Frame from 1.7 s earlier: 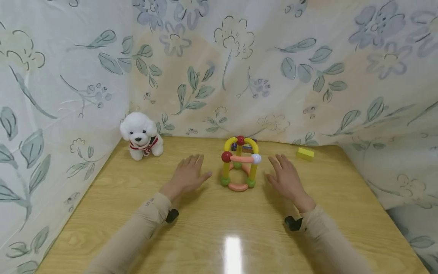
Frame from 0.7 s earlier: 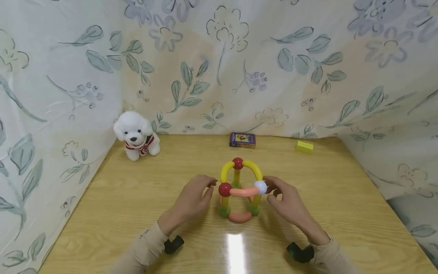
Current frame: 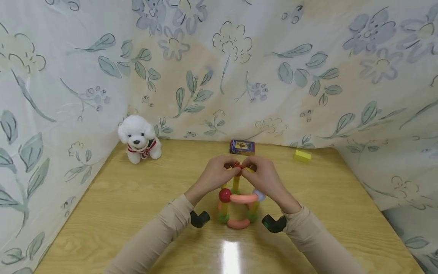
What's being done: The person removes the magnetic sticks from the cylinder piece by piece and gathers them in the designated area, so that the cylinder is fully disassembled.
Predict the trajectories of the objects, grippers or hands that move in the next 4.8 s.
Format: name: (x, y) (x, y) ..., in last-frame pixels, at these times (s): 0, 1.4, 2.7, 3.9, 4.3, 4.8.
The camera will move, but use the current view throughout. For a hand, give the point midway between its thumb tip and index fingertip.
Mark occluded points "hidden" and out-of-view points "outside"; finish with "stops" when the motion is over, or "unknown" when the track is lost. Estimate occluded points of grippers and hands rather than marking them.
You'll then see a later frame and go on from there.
yellow curved magnetic stick: (250, 169) (256, 185) (252, 187) hidden hidden (290, 185)
yellow curved magnetic stick: (226, 174) (226, 174) (238, 154) stops
orange curved magnetic stick: (243, 199) (243, 199) (228, 173) stops
red magnetic ball: (238, 167) (238, 167) (253, 161) stops
red magnetic ball: (225, 195) (225, 195) (224, 161) stops
white magnetic ball: (259, 195) (259, 195) (241, 185) (240, 184) stops
yellow straight magnetic stick: (236, 183) (236, 183) (250, 173) stops
yellow straight magnetic stick: (224, 208) (224, 208) (222, 176) hidden (223, 175) (223, 175)
yellow straight magnetic stick: (255, 207) (255, 207) (238, 198) stops
orange magnetic ring with green balls: (237, 212) (237, 212) (234, 195) stops
left hand: (242, 169) (219, 199) (221, 178) (242, 185) (227, 195) (238, 200)
right hand: (243, 170) (265, 177) (257, 190) (286, 177) (275, 174) (249, 182)

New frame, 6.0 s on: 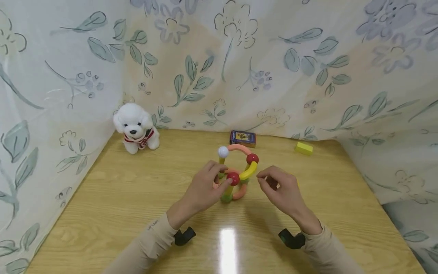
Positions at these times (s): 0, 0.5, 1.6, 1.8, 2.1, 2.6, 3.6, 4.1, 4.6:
yellow curved magnetic stick: (249, 171) (240, 177) (252, 169) (252, 169) (252, 171) (252, 172) (251, 165) (244, 159) (243, 159)
orange curved magnetic stick: (238, 148) (238, 148) (238, 148) (238, 148) (238, 148) (238, 148) (234, 146) (225, 152) (226, 154)
red magnetic ball: (233, 179) (231, 177) (228, 176) (229, 176) (229, 176) (229, 177) (237, 178) (249, 175) (255, 171)
red magnetic ball: (253, 159) (253, 159) (253, 159) (253, 159) (253, 159) (253, 159) (248, 152) (236, 148) (235, 149)
white magnetic ball: (223, 152) (223, 152) (223, 152) (223, 152) (223, 152) (223, 152) (220, 157) (219, 169) (223, 172)
yellow straight magnetic stick: (229, 191) (229, 191) (229, 191) (229, 191) (229, 191) (229, 191) (235, 190) (245, 186) (249, 183)
yellow straight magnetic stick: (247, 167) (247, 167) (247, 167) (247, 167) (247, 167) (247, 167) (243, 164) (233, 161) (233, 162)
yellow straight magnetic stick: (222, 161) (222, 161) (222, 161) (222, 161) (222, 161) (222, 161) (219, 167) (218, 179) (221, 183)
left hand: (230, 177) (237, 180) (235, 177) (235, 178) (235, 178) (214, 147) (222, 170) (220, 183) (223, 187)
right hand: (258, 180) (239, 180) (247, 187) (247, 187) (251, 181) (259, 184) (251, 205) (257, 189) (252, 172)

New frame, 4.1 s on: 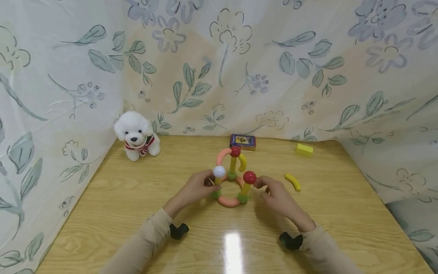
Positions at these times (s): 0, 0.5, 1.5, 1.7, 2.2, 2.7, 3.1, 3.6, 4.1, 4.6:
yellow curved magnetic stick: (243, 161) (243, 161) (243, 161) (243, 161) (243, 161) (243, 161) (243, 165) (278, 168) (302, 186) (300, 183)
red magnetic ball: (249, 177) (254, 174) (266, 153) (267, 154) (263, 155) (261, 152) stops
left hand: (221, 186) (224, 190) (223, 190) (222, 190) (222, 190) (221, 152) (238, 153) (236, 150) (214, 160) (218, 186)
right hand: (257, 191) (251, 174) (264, 156) (269, 152) (268, 151) (247, 156) (239, 158) (273, 157) (297, 177) (258, 184)

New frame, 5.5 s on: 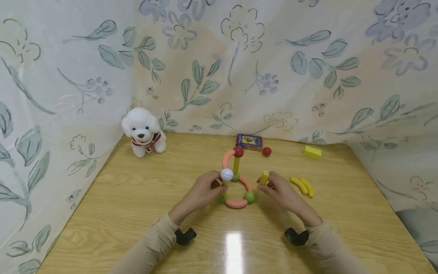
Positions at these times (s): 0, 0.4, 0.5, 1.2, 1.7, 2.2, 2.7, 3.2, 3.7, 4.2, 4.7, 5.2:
orange curved magnetic stick: (227, 157) (227, 157) (227, 157) (227, 157) (238, 156) (250, 163) (249, 163) (254, 164) (244, 172) (240, 177) stops
red magnetic ball: (238, 151) (238, 151) (238, 151) (238, 151) (252, 157) (264, 176) stops
white magnetic ball: (227, 175) (227, 175) (227, 175) (227, 175) (229, 172) (232, 168) stops
yellow straight magnetic stick: (264, 178) (316, 173) (320, 176) (327, 181) stops
yellow straight magnetic stick: (236, 165) (236, 165) (236, 165) (236, 165) (249, 170) (259, 189) stops
orange magnetic ring with green balls: (236, 192) (236, 192) (236, 192) (236, 192) (242, 196) (239, 204) stops
left hand: (228, 186) (226, 186) (226, 187) (227, 186) (231, 184) (232, 180) (234, 160) (254, 164) (249, 170) (244, 175) (231, 153) (218, 182)
right hand: (263, 185) (325, 175) (331, 177) (261, 186) (258, 201) (254, 213) (261, 167) (261, 169) (261, 169) (259, 171) (264, 173) (262, 175)

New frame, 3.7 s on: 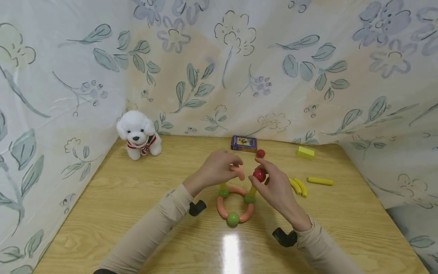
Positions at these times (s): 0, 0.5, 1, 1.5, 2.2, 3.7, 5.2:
red magnetic ball: (259, 175) (260, 177) (260, 176) (259, 175) (259, 173) (265, 161) (265, 161)
yellow straight magnetic stick: (253, 190) (253, 190) (253, 190) (253, 190) (253, 190) (252, 185) (315, 185)
left hand: (243, 171) (238, 176) (226, 154) (213, 183) (227, 188) stops
right hand: (255, 169) (253, 171) (258, 173) (256, 175) (257, 174) (254, 186) (324, 184)

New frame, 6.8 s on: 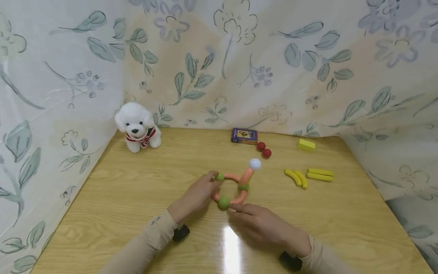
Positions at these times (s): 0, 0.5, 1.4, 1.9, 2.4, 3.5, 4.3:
orange curved magnetic stick: (246, 177) (242, 176) (203, 169) (175, 178) (172, 180) stops
white magnetic ball: (255, 164) (255, 172) (255, 171) (255, 170) (254, 169) (264, 151) (265, 152)
left hand: (219, 189) (238, 178) (208, 168) (176, 179) (213, 180) (224, 193) (225, 194)
right hand: (238, 221) (262, 179) (256, 174) (255, 173) (252, 169) (263, 152) (264, 159)

